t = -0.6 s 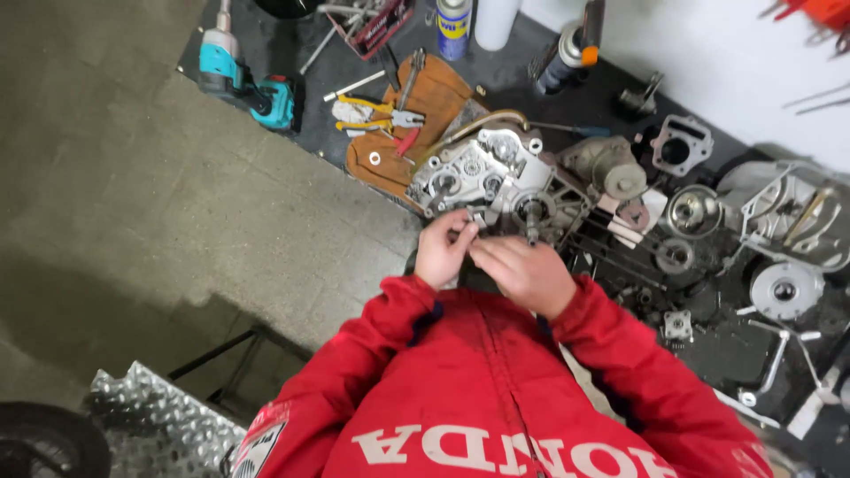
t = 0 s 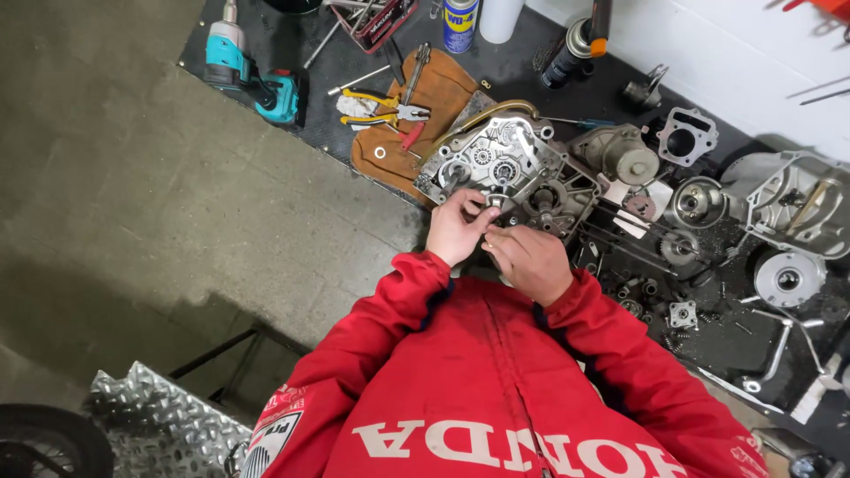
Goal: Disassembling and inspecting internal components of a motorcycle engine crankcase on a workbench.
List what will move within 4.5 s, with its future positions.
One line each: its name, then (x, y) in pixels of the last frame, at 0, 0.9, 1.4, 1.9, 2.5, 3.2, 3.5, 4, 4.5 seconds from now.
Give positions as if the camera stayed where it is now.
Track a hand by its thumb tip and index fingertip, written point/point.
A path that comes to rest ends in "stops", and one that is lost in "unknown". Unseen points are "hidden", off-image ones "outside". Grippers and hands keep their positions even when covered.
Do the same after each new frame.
left hand: (495, 211)/(483, 202) (499, 218)/(485, 203) (500, 218)/(488, 203) (501, 212)/(488, 199) (497, 209)/(485, 198) (497, 212)/(485, 199) (495, 213)/(487, 198) (500, 206)/(495, 159) (483, 210)/(499, 159)
right hand: (487, 248)/(491, 238) (504, 262)/(507, 245) (519, 187)/(520, 158) (528, 181)/(523, 152) (530, 175)/(520, 148) (521, 180)/(517, 159) stops

